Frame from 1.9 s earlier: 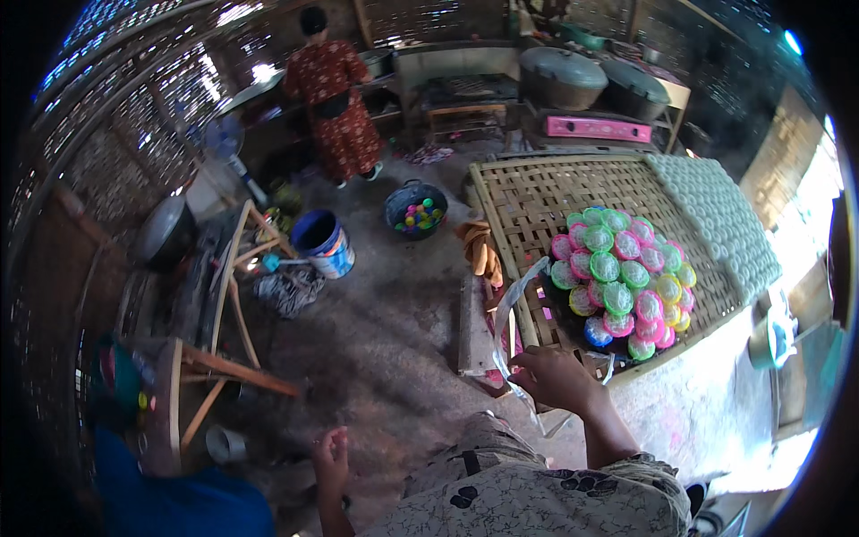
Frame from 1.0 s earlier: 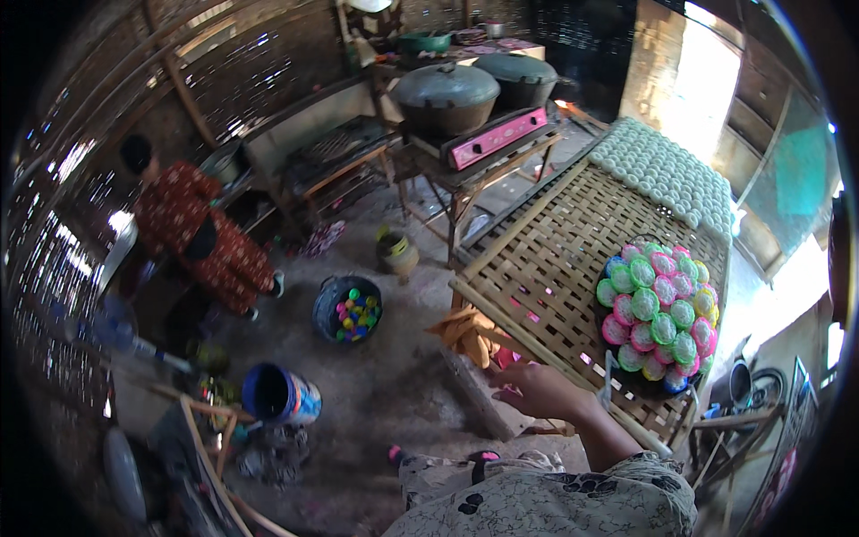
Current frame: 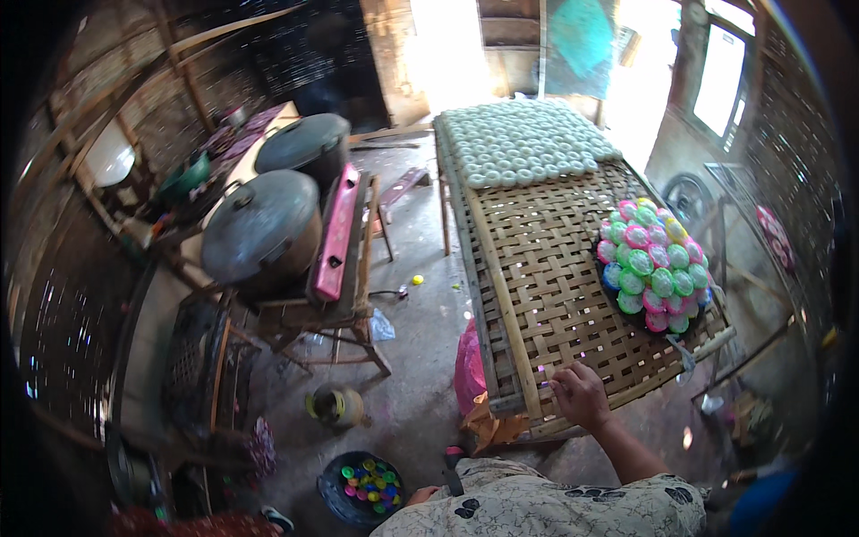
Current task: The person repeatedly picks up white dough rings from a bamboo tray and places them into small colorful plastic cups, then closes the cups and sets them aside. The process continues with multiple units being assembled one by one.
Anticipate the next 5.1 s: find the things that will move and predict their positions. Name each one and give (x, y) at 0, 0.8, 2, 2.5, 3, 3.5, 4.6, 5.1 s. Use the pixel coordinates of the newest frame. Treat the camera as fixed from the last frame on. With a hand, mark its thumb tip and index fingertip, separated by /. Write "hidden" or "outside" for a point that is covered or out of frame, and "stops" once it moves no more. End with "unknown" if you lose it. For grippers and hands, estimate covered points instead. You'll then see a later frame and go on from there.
round black steamer tray of molds: (651, 271) (651, 271) (651, 271) (651, 271) (626, 326) (623, 296) stops
pink plastic mold: hidden hidden hidden hidden (593, 244) (593, 254) (529, 192) (537, 192)
green plastic mold: hidden hidden hidden hidden (599, 281) (598, 275) (535, 208) (550, 202)
left hand: (436, 492)/(438, 488) (457, 240)/(462, 234) (490, 277)/(514, 284) (510, 228)/(524, 235) (510, 244)/(520, 246) (590, 250)/(592, 247) (518, 211)/(529, 200) (526, 205)/(541, 199)
right hand: (555, 383)/(560, 381) (598, 379)/(608, 380) (564, 250)/(548, 240) (542, 278)/(536, 276) (562, 479)/(554, 482) (601, 305)/(597, 321) (529, 234)/(541, 227) (556, 232)/(554, 227)

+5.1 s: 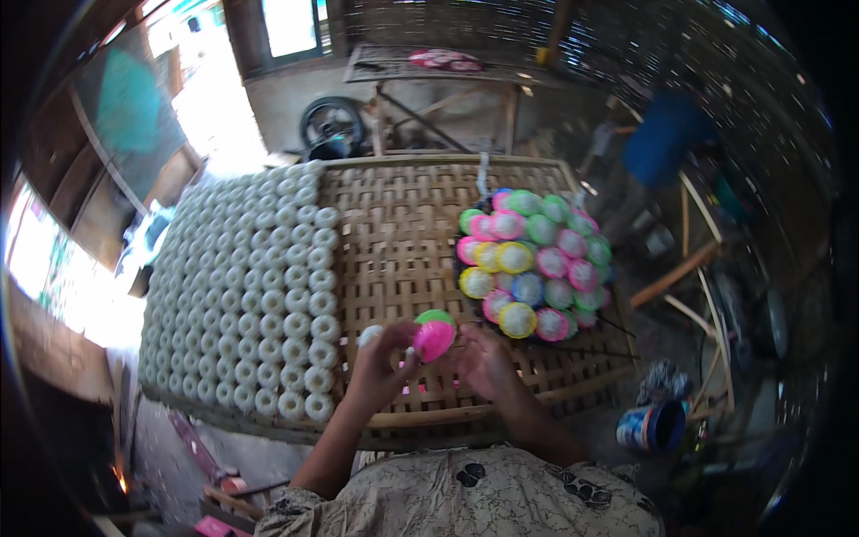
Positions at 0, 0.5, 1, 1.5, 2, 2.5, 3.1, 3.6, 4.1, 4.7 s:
pink plastic mold: (434, 340) (641, 428) hidden hidden hidden hidden hidden hidden hidden hidden
green plastic mold: (434, 321) (651, 408) hidden hidden hidden hidden hidden hidden hidden hidden
yellow plastic mold: (476, 282) (476, 282) (476, 282) (476, 282) (459, 275) (369, 298) (335, 344) (369, 387) (402, 385) (614, 438)
yellow plastic mold: (517, 320) (517, 320) (517, 320) (515, 319) (515, 329) (506, 358) (497, 362) (402, 309) (433, 345) (628, 425)
left hand: (420, 357)/(415, 331) (421, 328)/(425, 317) (437, 312)/(441, 305) (448, 285)/(443, 272) (442, 267)/(433, 269) (376, 312)/(360, 295) (324, 352)/(334, 318) (356, 384)/(370, 369) (422, 402)/(401, 360) (465, 382)/(469, 358)
right hand: (466, 326)/(445, 323) (668, 418)/(656, 398) (670, 460)/(667, 463) (530, 323)/(539, 321) (532, 315)/(537, 313) (504, 337)/(509, 332) (490, 378)/(495, 341) (396, 326)/(413, 292) (465, 323)/(435, 329) (636, 435)/(629, 417)

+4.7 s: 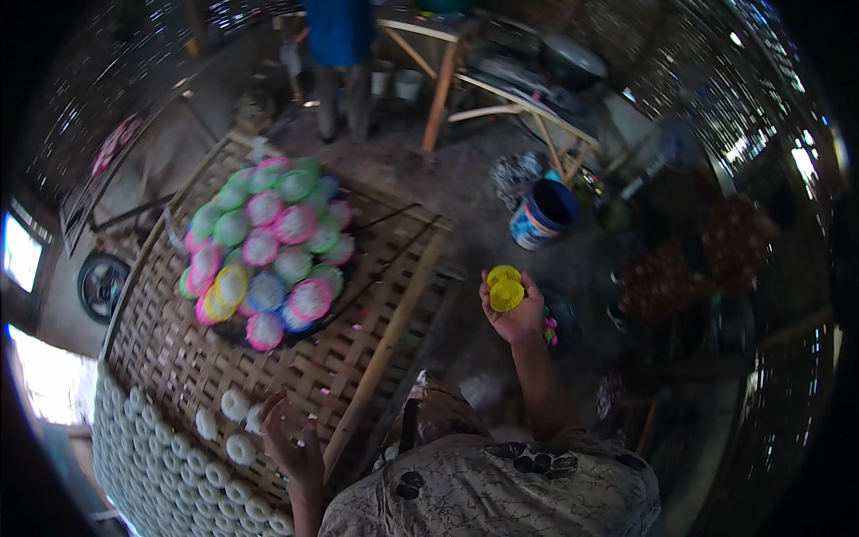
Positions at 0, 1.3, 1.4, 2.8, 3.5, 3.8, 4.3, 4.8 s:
pink plastic mold: (310, 298) (317, 309) (315, 312) (284, 465) (272, 474) (239, 483) (328, 395) (546, 340)
green plastic mold: (326, 278) hidden hidden (337, 312) (286, 427) (282, 409) (312, 377) hidden
left hand: (309, 419)/(286, 404) (255, 450)/(243, 443) (252, 451)/(240, 445) (305, 459)/(283, 439) (304, 461)/(264, 446) (250, 480)/(231, 464) (257, 444)/(242, 416) (217, 419)/(221, 402)
right hand: (523, 273)/(498, 267) (338, 293)/(348, 298) (339, 293)/(348, 298) (357, 308)/(360, 296) (317, 427)/(288, 401) (302, 416)/(279, 385) (333, 331)/(305, 357) (568, 327)/(551, 319)

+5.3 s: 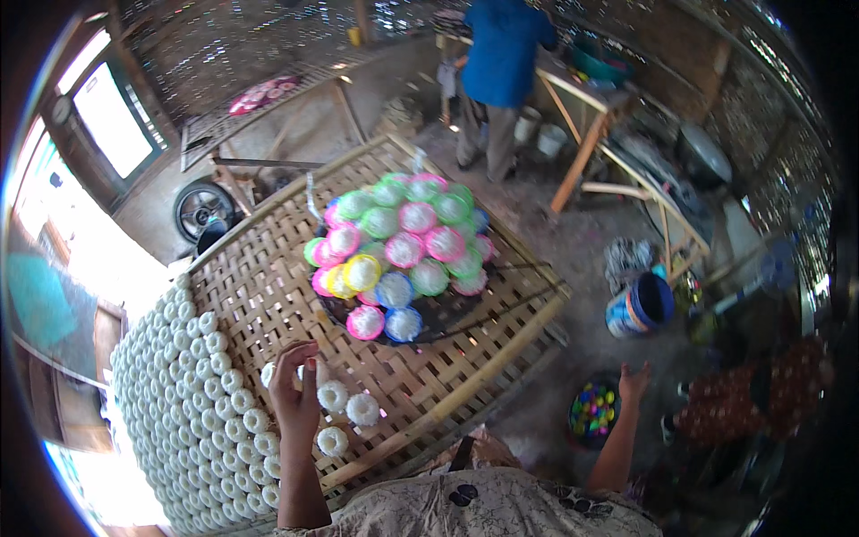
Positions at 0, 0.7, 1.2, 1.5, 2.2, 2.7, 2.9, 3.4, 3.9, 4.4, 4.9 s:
yellow plastic mold: (361, 273) (358, 274) (288, 389) (235, 352) (207, 426) (231, 434) (254, 411) (273, 412) (246, 415) (247, 398) (521, 327)
pink plastic mold: (342, 242) (342, 242) (342, 242) (329, 250) (274, 288) (250, 333) (241, 357) (259, 405) (249, 410) (246, 392) (535, 334)
yellow plastic mold: (340, 281) (340, 281) (340, 281) (340, 281) (340, 281) (340, 281) (340, 281) (342, 282) (284, 357) (287, 336) (546, 339)
left hand: (309, 364)/(311, 354) (273, 442)/(268, 434) (268, 396)/(296, 375) (251, 356)/(231, 340) (215, 420)/(199, 414) (227, 431)/(220, 420) (232, 413)/(245, 390) (237, 406)/(265, 379) (236, 407)/(246, 391) (265, 388)/(243, 373) (292, 388)/(268, 353)
right hand: (625, 357)/(640, 356) (366, 293)/(350, 252) (307, 393)/(271, 363) (350, 253)/(318, 235) (289, 307)/(272, 271) (254, 341)/(255, 308) (240, 343)/(252, 336) (346, 296)/(331, 261) (293, 362)/(287, 336) (293, 315)/(286, 318) (555, 307)/(526, 310)

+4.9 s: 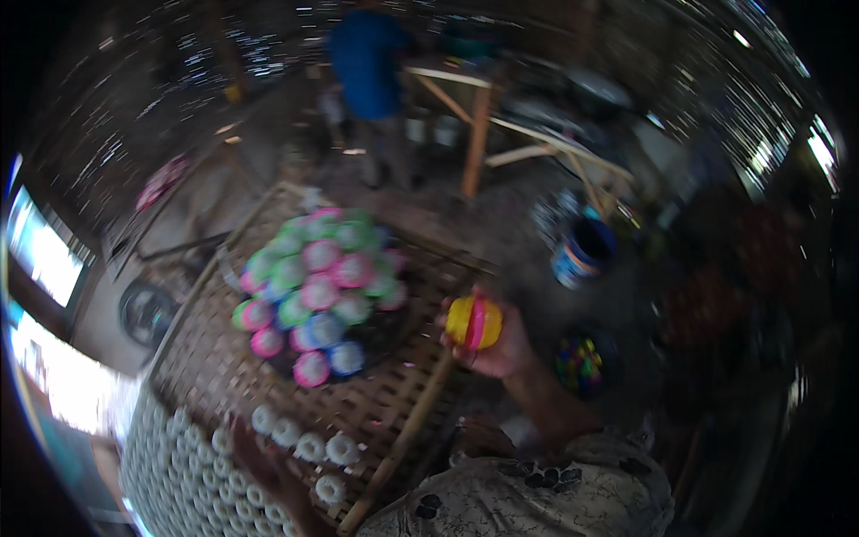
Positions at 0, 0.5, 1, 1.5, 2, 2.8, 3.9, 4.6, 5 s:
yellow plastic mold: (459, 321) (579, 403) hidden hidden hidden hidden hidden hidden hidden
pink plastic mold: (475, 324) (585, 403) hidden hidden hidden hidden hidden hidden hidden
yellow plastic mold: (487, 325) (589, 408) hidden hidden hidden hidden hidden hidden hidden
pink plastic mold: (318, 291) (318, 291) (318, 291) (326, 287) (269, 316) (221, 396) (230, 435) (375, 414) (375, 414)
pink plastic mold: (353, 271) (353, 271) (353, 271) (357, 268) (329, 279) (238, 376) (227, 430) (370, 412) (370, 412)
pink plastic mold: (256, 315) (256, 315) (256, 315) (256, 315) (256, 315) (256, 315) hidden (246, 332) (232, 357)
left hand: (269, 447)/(238, 421) (272, 389)/(250, 368) (328, 376)/(304, 355) (341, 304)/(306, 275) (289, 321)/(260, 297) (234, 388)/(205, 384) (217, 426)/(229, 403) (354, 380)/(338, 378) (265, 397)/(256, 392)
right hand: (487, 291)/(457, 303) (602, 401)/(592, 391) (571, 275)/(572, 266) (359, 285)/(354, 232) (333, 294)/(316, 260) (251, 380)/(243, 361) (261, 340)/(240, 319) (247, 350)/(230, 328) (243, 341)/(233, 318)

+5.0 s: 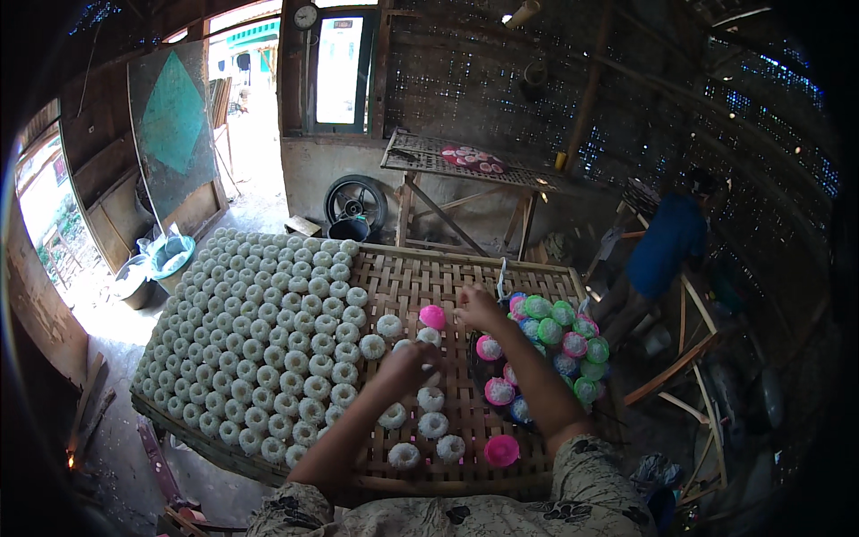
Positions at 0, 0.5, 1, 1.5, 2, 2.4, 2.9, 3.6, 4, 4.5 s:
pink plastic mold: (501, 452) (501, 452) (501, 452) (501, 452) (501, 452) (501, 452) (501, 452) (498, 453) (502, 453) (554, 481)
pink plastic mold: (501, 448) (501, 448) (501, 448) (501, 448) (501, 448) (501, 448) (501, 448) (500, 449) (505, 450) (558, 483)
pink plastic mold: (432, 317) (434, 307) (377, 286) (384, 281) (346, 309) (320, 341) (385, 378) (463, 422) (488, 440) (533, 465)
green plastic mold: hidden (461, 300) (408, 309) (408, 309) (408, 309) (438, 287) (485, 339) hidden hidden (574, 481)
pink plastic mold: (489, 348) (489, 348) (480, 336) (470, 324) (451, 294) (445, 303) (476, 348) (478, 418) (512, 442) (572, 477)
left hand: (443, 366)/(439, 356) (441, 315)/(433, 282) (374, 272)/(375, 275) (366, 262)/(393, 270) (324, 286)/(350, 288) (295, 322)/(323, 319) (369, 359)/(383, 360) (479, 421)/(470, 409) (498, 445)/(502, 425) (551, 487)/(564, 447)
right hand: (454, 321)/(464, 302) (451, 291)/(460, 286) (425, 307)/(436, 291) (462, 324)/(464, 303) (416, 300)/(413, 289) (432, 297)/(431, 277) (484, 350)/(476, 332) (510, 446)/(518, 438) (504, 448)/(509, 437) (569, 477)/(557, 456)

